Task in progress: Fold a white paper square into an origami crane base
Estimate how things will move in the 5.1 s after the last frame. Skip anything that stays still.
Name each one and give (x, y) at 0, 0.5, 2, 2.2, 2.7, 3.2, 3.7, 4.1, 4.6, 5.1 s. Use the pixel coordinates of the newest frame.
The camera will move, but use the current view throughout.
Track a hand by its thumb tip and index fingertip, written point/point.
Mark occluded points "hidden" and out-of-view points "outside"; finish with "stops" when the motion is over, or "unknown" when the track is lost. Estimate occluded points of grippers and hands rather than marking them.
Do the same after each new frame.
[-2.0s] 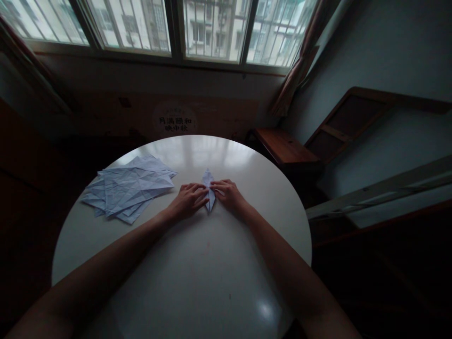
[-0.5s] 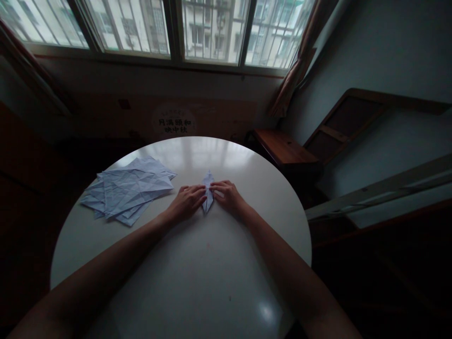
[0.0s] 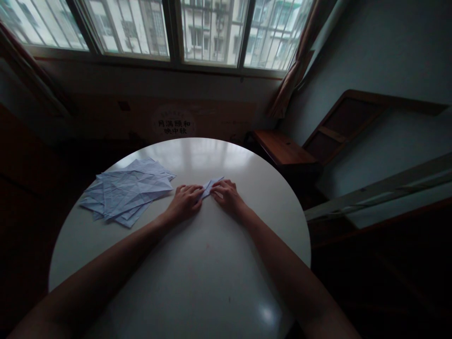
folded white origami paper: (208, 189) (208, 188) (206, 194) (205, 195) (206, 195) (204, 193) (198, 187) (200, 190) (201, 192) (203, 194)
left hand: (201, 200)/(206, 191) (199, 199)/(209, 193) (201, 199)/(203, 199) (201, 200)/(203, 201) (201, 200)/(203, 201) (200, 197)/(201, 197) (199, 188)/(196, 186) (198, 189)/(197, 190) stops
right hand: (212, 194)/(208, 193) (213, 195)/(207, 192) (207, 192)/(204, 192) (208, 193)/(204, 193) (209, 191)/(207, 190) (212, 189)/(208, 187) (203, 190)/(206, 189) (201, 192)/(205, 185) (204, 188)/(204, 190) (207, 191)/(206, 191)

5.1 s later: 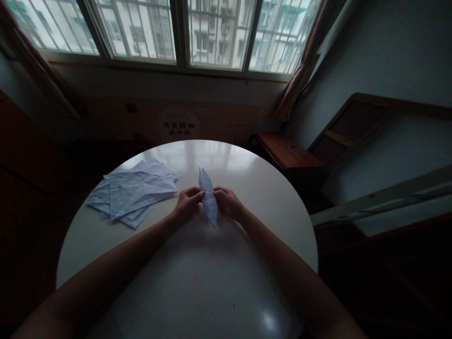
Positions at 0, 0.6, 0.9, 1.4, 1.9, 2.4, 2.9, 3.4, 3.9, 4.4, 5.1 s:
folded white origami paper: (208, 197) (208, 198) (206, 198) (206, 198) (206, 200) (203, 204) (204, 207) (204, 208) (204, 209) (201, 212) (200, 212)
left hand: (207, 193)/(203, 195) (208, 193)/(204, 197) (206, 193)/(200, 189) (205, 190)/(203, 190) (209, 195)/(207, 193) (207, 206)/(207, 205) (208, 207)/(205, 210) (210, 206)/(205, 211) (210, 205)/(204, 211) (211, 206)/(204, 213) (211, 203)/(199, 210)
right hand: (212, 193)/(212, 193) (209, 192)/(212, 196) (209, 194)/(213, 194) (208, 194)/(210, 194) (209, 194)/(211, 189) (211, 200)/(212, 196) (210, 202)/(213, 202) (217, 197)/(222, 196) (217, 195)/(216, 190) (212, 203)/(213, 201) (217, 190)/(218, 185)

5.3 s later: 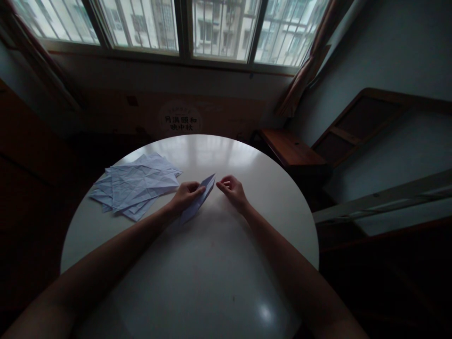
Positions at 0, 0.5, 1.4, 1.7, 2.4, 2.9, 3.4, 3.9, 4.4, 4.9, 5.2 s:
folded white origami paper: (199, 199) (202, 199) (203, 202) (200, 207) (200, 207) (201, 208) (202, 209) (203, 211) (201, 210) stops
left hand: (208, 189)/(202, 195) (208, 191)/(206, 191) (211, 194)/(210, 194) (210, 199)/(211, 198) (210, 199)/(211, 198) (211, 200)/(212, 199) (210, 201)/(211, 200) (214, 200)/(213, 200) (213, 201)/(213, 201) (214, 201)/(212, 201) (214, 202)/(211, 204)
right hand: (216, 184)/(219, 184) (205, 194)/(208, 198) (210, 189)/(213, 192) (213, 187)/(215, 191) (218, 184)/(220, 185) (220, 183)/(221, 181) (220, 183)/(219, 183) (217, 184)/(217, 185) (212, 190)/(219, 195) (215, 186)/(219, 192) (218, 185)/(220, 188)

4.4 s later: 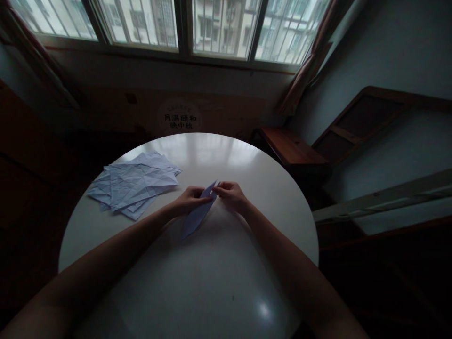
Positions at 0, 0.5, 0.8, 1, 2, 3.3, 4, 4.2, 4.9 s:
folded white origami paper: (201, 209) (200, 209) (198, 210) (197, 211) (206, 203) (209, 198) (210, 200) stops
left hand: (213, 200)/(213, 200) (214, 200)/(212, 200) (214, 201)/(210, 203) (214, 201)/(211, 202) (210, 189)/(210, 194) (210, 190)/(207, 199) (210, 191)/(206, 198) (210, 190)/(208, 197) (209, 189)/(203, 199)
right hand: (212, 189)/(218, 194) (215, 185)/(218, 191) (217, 184)/(220, 187) (219, 183)/(222, 188) (213, 185)/(215, 191) (209, 190)/(216, 198) (209, 191)/(213, 200) stops

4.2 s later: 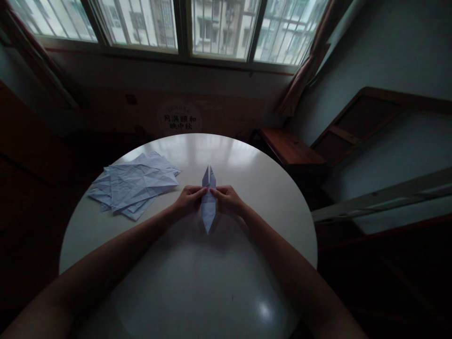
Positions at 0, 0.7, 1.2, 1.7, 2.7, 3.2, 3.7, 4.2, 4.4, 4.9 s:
folded white origami paper: (208, 200) (209, 202) (210, 204) (212, 207) stops
left hand: (210, 190)/(207, 197) (208, 189)/(202, 199) (207, 188)/(201, 198) (206, 187)/(203, 195) (202, 183)/(201, 188) (201, 183)/(199, 184) stops
right hand: (210, 190)/(212, 199) (208, 194)/(212, 201) (208, 194)/(211, 201) (208, 200)/(208, 203) (208, 204)/(212, 207) (208, 205)/(211, 207) (208, 206)/(212, 208) (208, 206)/(211, 208) stops

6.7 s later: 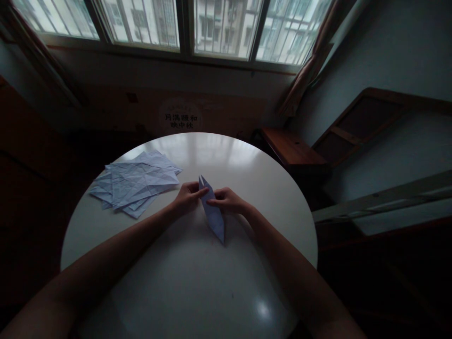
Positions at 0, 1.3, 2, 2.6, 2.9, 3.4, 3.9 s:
folded white origami paper: (212, 208) (212, 208) (213, 209) (213, 209) (214, 198) stops
left hand: (209, 191)/(207, 191) (210, 192)/(207, 194) (207, 188)/(203, 190) (204, 182)/(203, 185) (209, 188)/(207, 191) (210, 190)/(209, 192) (208, 188)/(205, 178)
right hand: (208, 204)/(209, 206) (207, 204)/(210, 206) (208, 206)/(215, 207) (208, 204)/(213, 207) (211, 192)/(210, 195) (213, 188)/(212, 192) (215, 185)/(217, 192)

